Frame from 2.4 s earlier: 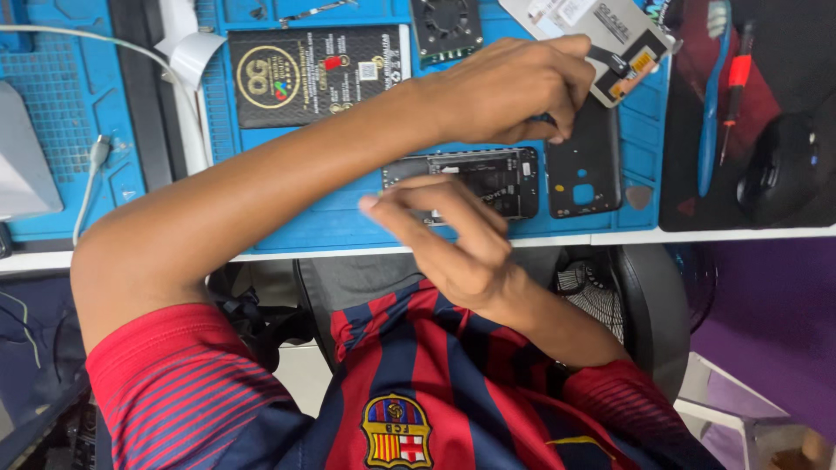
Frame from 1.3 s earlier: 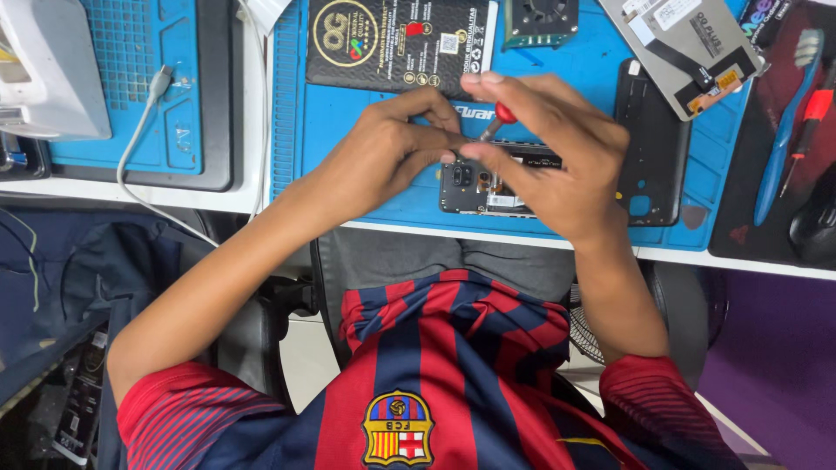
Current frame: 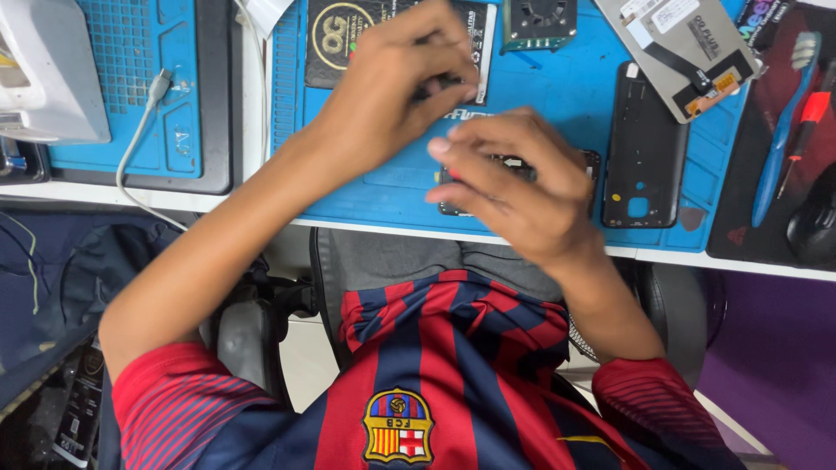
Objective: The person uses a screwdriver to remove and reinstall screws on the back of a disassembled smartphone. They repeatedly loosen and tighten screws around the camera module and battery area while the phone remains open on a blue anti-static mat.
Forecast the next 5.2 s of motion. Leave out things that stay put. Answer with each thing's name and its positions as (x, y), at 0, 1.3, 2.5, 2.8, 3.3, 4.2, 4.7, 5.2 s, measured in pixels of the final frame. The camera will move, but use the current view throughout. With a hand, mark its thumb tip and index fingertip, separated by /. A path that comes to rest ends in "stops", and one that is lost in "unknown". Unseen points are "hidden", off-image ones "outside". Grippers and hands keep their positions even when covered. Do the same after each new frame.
red-capped precision screwdriver: (447, 174) (446, 137) (451, 133) (454, 126) (452, 129) (448, 133) (432, 125) (431, 116)
left hand: (471, 100)/(473, 82) (415, 161)/(427, 142) (410, 114)/(418, 94) (460, 80)/(471, 65) (609, 150)/(612, 147) (375, 120)/(391, 86) (368, 134)/(375, 111) (401, 171)/(408, 146)
right hand: (431, 185)/(443, 139) (430, 151)/(427, 96) (430, 147)/(436, 91) (423, 141)/(440, 83) (429, 198)/(410, 164) (432, 136)/(424, 83) (441, 122)/(415, 79) (418, 128)/(420, 65)

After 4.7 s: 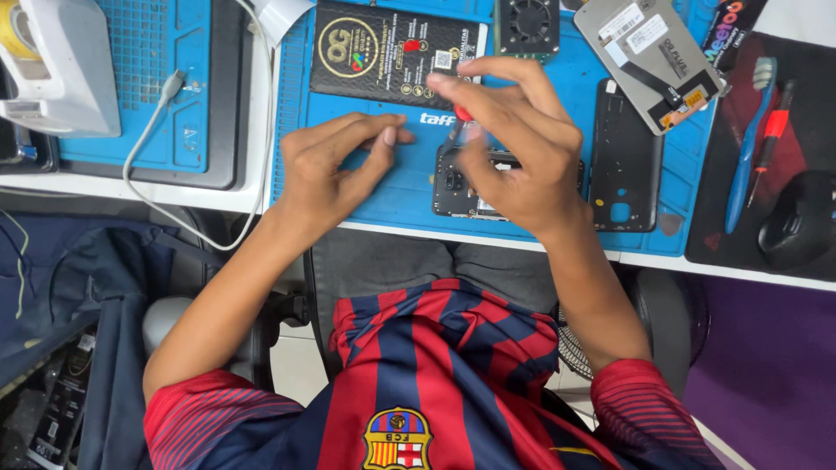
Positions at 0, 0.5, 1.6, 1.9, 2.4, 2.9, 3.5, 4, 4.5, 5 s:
red-capped precision screwdriver: (458, 125) (456, 118) (452, 172) (452, 175) (453, 180) (454, 185) (461, 182) (467, 179) (472, 196) hidden
left hand: (393, 134)/(401, 112) (420, 171)/(428, 148) (423, 131)/(420, 115) (480, 101)/(481, 86) (602, 143)/(610, 138) (533, 112)/(588, 105) (411, 187)/(419, 160) (427, 204)/(433, 187) (423, 190)/(425, 174) (457, 151)/(460, 137)
right hand: (465, 124)/(447, 81) (442, 130)/(450, 70) (438, 186)/(450, 142) (435, 203)/(439, 171) (436, 214)/(441, 181) (435, 221)/(430, 195) (440, 189)/(437, 162) (446, 187)/(465, 143) (456, 205)/(478, 160) (454, 210)/(462, 185)

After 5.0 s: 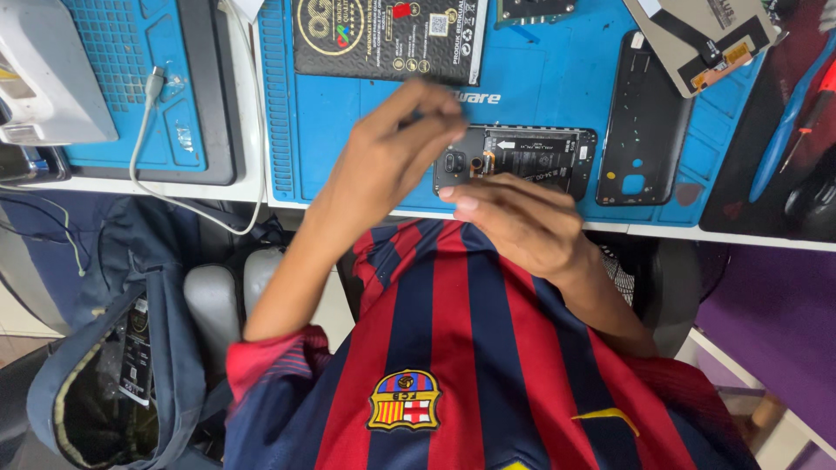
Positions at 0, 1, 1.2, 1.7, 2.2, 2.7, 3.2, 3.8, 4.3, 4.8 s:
red-capped precision screwdriver: hidden hidden hidden (465, 202) (505, 199) (486, 210) (495, 215) (506, 222) (498, 197) (499, 206)
left hand: (461, 138)/(464, 122) (465, 132)/(492, 112) (423, 186)/(435, 167) (443, 206)/(442, 185) (444, 198)/(448, 184) (465, 174)/(472, 157) (624, 148)/(636, 143) (445, 161)/(464, 140) (464, 217)/(456, 192) (446, 215)/(438, 200)
right hand: (459, 205)/(465, 193) (448, 222)/(447, 203) (447, 215)/(440, 196) (453, 203)/(458, 170) (491, 193)/(516, 164) (479, 205)/(486, 189) (448, 246)/(450, 234) (505, 210)/(500, 193) (477, 196)/(501, 166) (484, 208)/(520, 175)

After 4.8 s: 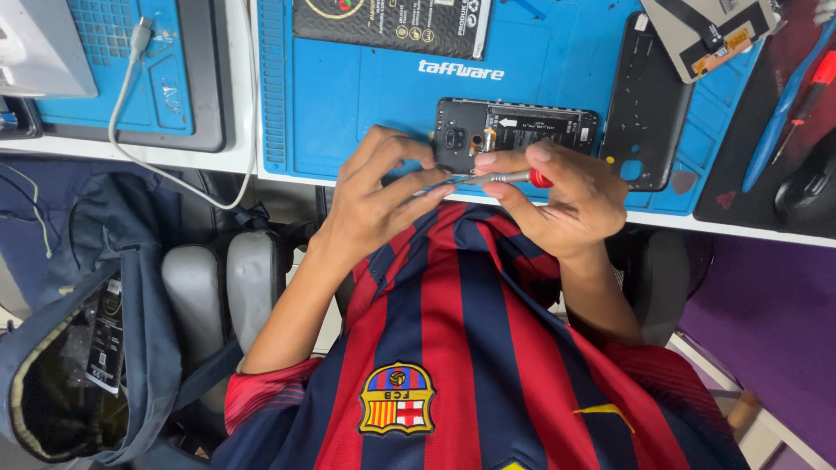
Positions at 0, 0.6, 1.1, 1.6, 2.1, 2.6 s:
red-capped precision screwdriver: (507, 178) (477, 170) hidden hidden hidden (440, 170)
left hand: (448, 192)/(442, 175) (410, 165)/(416, 149) (429, 129)/(433, 110) (622, 112)/(622, 102) (550, 60)/(586, 44) (424, 193)/(428, 157)
right hand: (490, 182)/(532, 142) (449, 171)/(480, 136) (430, 209)/(440, 184) (428, 201)/(421, 185) (435, 185)/(435, 168) (429, 169)/(435, 133)

